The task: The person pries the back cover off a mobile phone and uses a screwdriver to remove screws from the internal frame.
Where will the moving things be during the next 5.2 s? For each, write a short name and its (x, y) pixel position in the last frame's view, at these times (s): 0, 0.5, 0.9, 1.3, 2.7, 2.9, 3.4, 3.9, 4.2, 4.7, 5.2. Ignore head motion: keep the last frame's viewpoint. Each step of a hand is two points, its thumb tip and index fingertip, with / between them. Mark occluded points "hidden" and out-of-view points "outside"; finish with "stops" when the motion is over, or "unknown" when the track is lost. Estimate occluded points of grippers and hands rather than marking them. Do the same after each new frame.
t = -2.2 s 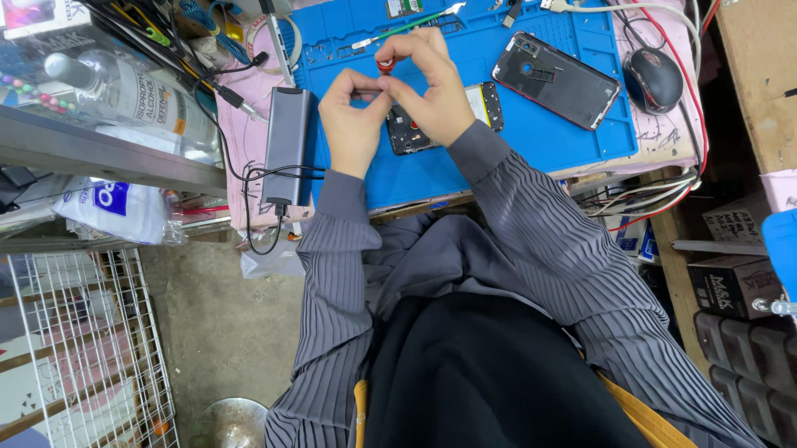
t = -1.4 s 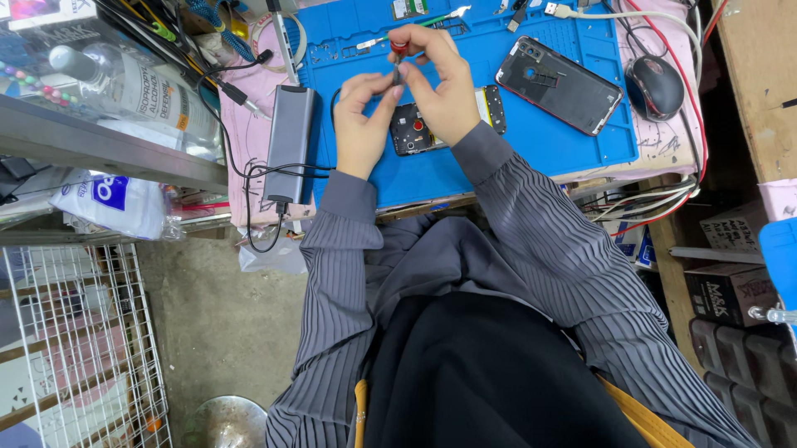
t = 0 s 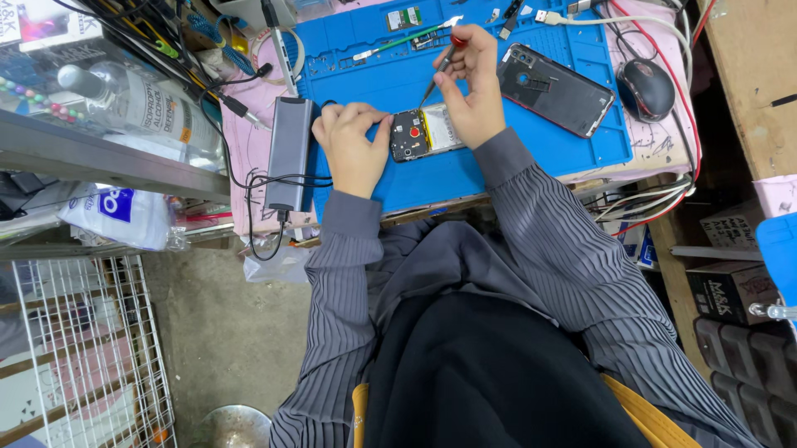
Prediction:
red-capped precision screwdriver: (440, 70) (434, 75) (433, 76) (431, 77) (394, 85) (389, 87) (399, 81) (461, 69) (504, 90) (576, 109) (553, 105)
left hand: (389, 120)/(386, 120) (393, 113)/(386, 109) (388, 109)/(384, 110) (393, 116)/(388, 116) (385, 103)/(384, 103) (386, 103)/(385, 99) (396, 120)/(394, 109) (397, 113)/(392, 114) (387, 99)/(383, 99) (506, 82)/(509, 71) (447, 96)/(439, 88)
right hand: (438, 78)/(456, 30) (431, 84)/(439, 40) (430, 87)/(441, 43) (429, 87)/(439, 45) (401, 94)/(390, 64) (388, 100)/(380, 71) (403, 87)/(399, 45) (464, 78)/(488, 35) (506, 92)/(544, 56) (580, 111)/(639, 100) (550, 109)/(607, 83)

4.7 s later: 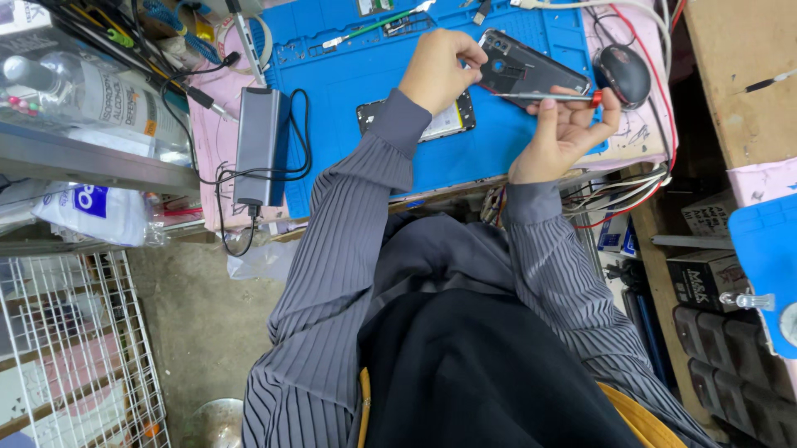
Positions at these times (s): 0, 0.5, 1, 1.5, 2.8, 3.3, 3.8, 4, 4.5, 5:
red-capped precision screwdriver: (545, 97) (522, 94) (429, 105) (415, 111) (392, 118) (395, 115) (398, 113) (400, 113) (396, 115) (365, 136)
left hand: (476, 71)/(479, 60) (415, 88)/(406, 79) (373, 161)/(369, 149) (374, 160)/(370, 148) (396, 134)/(392, 112) (404, 130)/(398, 117) (411, 135)/(398, 112) (387, 142)/(377, 122) (373, 162)/(367, 144) (373, 162)/(365, 144)
right hand: (550, 99)/(607, 86) (520, 98)/(574, 70) (430, 116)/(458, 69) (419, 121)/(432, 78) (401, 119)/(387, 92) (399, 123)/(389, 92) (405, 117)/(395, 86) (406, 114)/(403, 78) (399, 118)/(398, 81) (374, 146)/(362, 124)

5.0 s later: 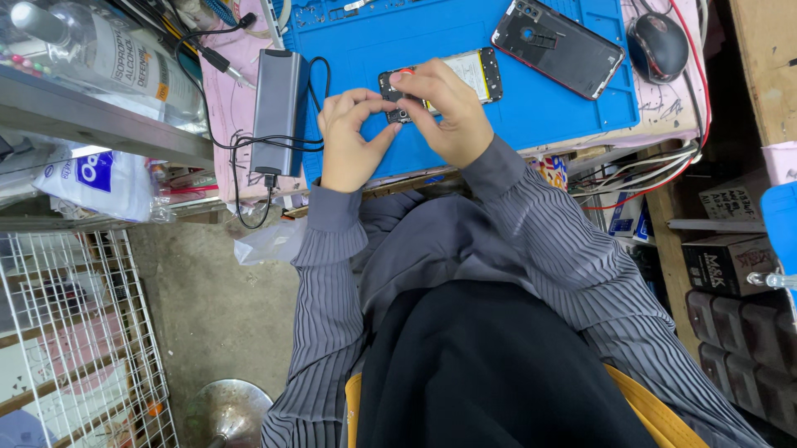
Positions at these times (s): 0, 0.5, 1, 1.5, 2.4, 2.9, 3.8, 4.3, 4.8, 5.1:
red-capped precision screwdriver: (397, 95) (413, 97) (416, 94) (416, 88) (416, 85) (450, 63) (443, 54) (412, 60) (422, 47) (419, 52)
left hand: (398, 128)/(391, 108) (412, 118)/(409, 99) (418, 111)/(408, 92) (414, 106)/(408, 90) (405, 115)/(399, 103) (420, 120)/(412, 111) (397, 100)/(393, 94) stops
right hand: (405, 107)/(397, 80) (420, 99)/(408, 78) (418, 99)/(407, 71) (417, 98)/(412, 63) (423, 95)/(416, 49) (456, 69)/(483, 13) (448, 62)/(459, 11) (413, 72)/(400, 33) (420, 62)/(415, 22) (421, 69)/(417, 26)

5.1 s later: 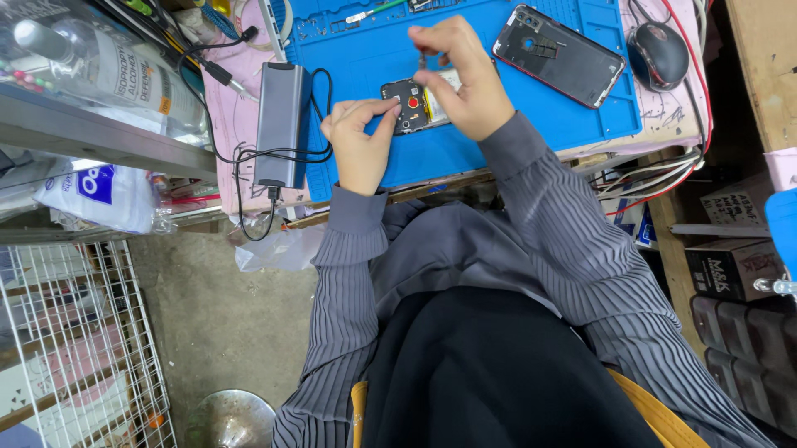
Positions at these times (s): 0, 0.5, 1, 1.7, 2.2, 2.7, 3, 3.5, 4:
red-capped precision screwdriver: (422, 62) (431, 55) (425, 68) (424, 73) (419, 77) (421, 74) (433, 63) (449, 61) (442, 63)
left hand: (398, 111)/(396, 106) (402, 108)/(399, 105) (421, 106)/(416, 104) (420, 121)/(415, 116) (422, 139)/(418, 129) (421, 114)/(413, 112) (406, 108)/(402, 102) (425, 104)/(424, 98) (408, 101)/(407, 96)
right hand: (423, 79)/(419, 37) (427, 73)/(428, 23) (424, 78)/(419, 38) (430, 63)/(416, 39) (422, 65)/(409, 46) (428, 64)/(416, 42) (426, 79)/(432, 30) (445, 68)/(461, 18) (440, 70)/(450, 23)

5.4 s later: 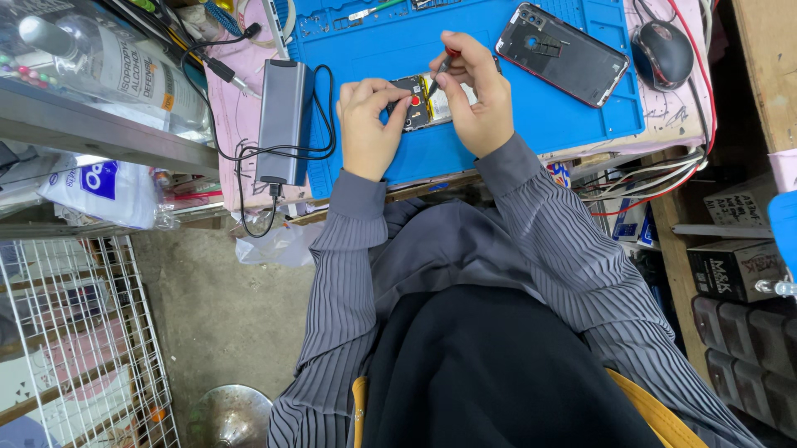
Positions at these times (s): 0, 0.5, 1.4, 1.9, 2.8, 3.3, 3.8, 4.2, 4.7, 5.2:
red-capped precision screwdriver: (440, 73) (441, 68) (448, 65) (456, 84) (434, 85) (449, 80) (451, 78) (450, 81) (445, 84) (428, 73)
left hand: (407, 102)/(406, 96) (407, 101)/(406, 95) (420, 107)/(417, 100) (388, 86)/(383, 94) (405, 98)/(402, 95) (417, 114)/(415, 105) (419, 115)/(416, 108) (420, 116)/(415, 109) (409, 104)/(405, 99) (380, 86)/(380, 84)
right hand: (441, 78)/(448, 34) (442, 75)/(453, 29) (451, 71)/(473, 22) (457, 88)/(478, 40) (433, 100)/(435, 55) (447, 88)/(462, 36) (449, 85)/(466, 34) (448, 88)/(465, 41) (442, 92)/(457, 42) (427, 89)/(445, 34)

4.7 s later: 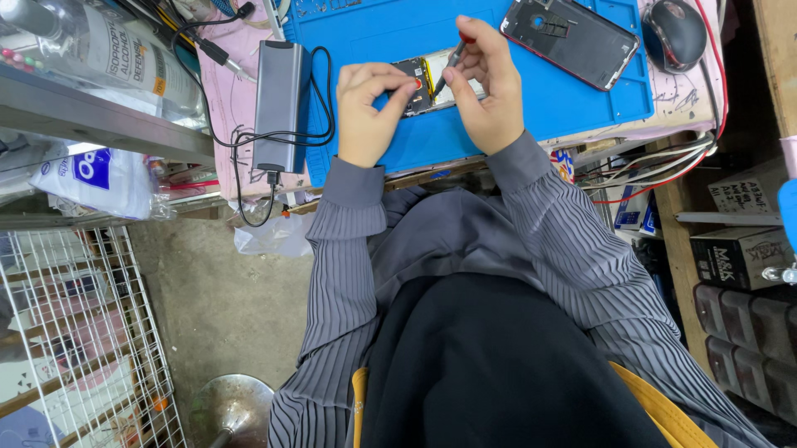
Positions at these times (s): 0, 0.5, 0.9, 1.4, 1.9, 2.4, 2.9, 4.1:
red-capped precision screwdriver: (450, 66) (431, 55) (426, 55) (394, 64) (411, 47) (406, 56) (407, 51) (414, 54)
left hand: (411, 88)/(408, 83) (381, 69)/(381, 67) (384, 69)/(384, 68) (385, 71)/(384, 69) (392, 73)/(391, 71) (404, 87)/(402, 80) (407, 90)/(404, 84) (398, 81)/(396, 80)
right hand: (446, 75)/(462, 21) (430, 72)/(450, 12) (425, 73)/(437, 14) (404, 74)/(388, 33) (409, 58)/(406, 16) (411, 64)/(395, 31) (412, 64)/(398, 25) (413, 69)/(403, 26)

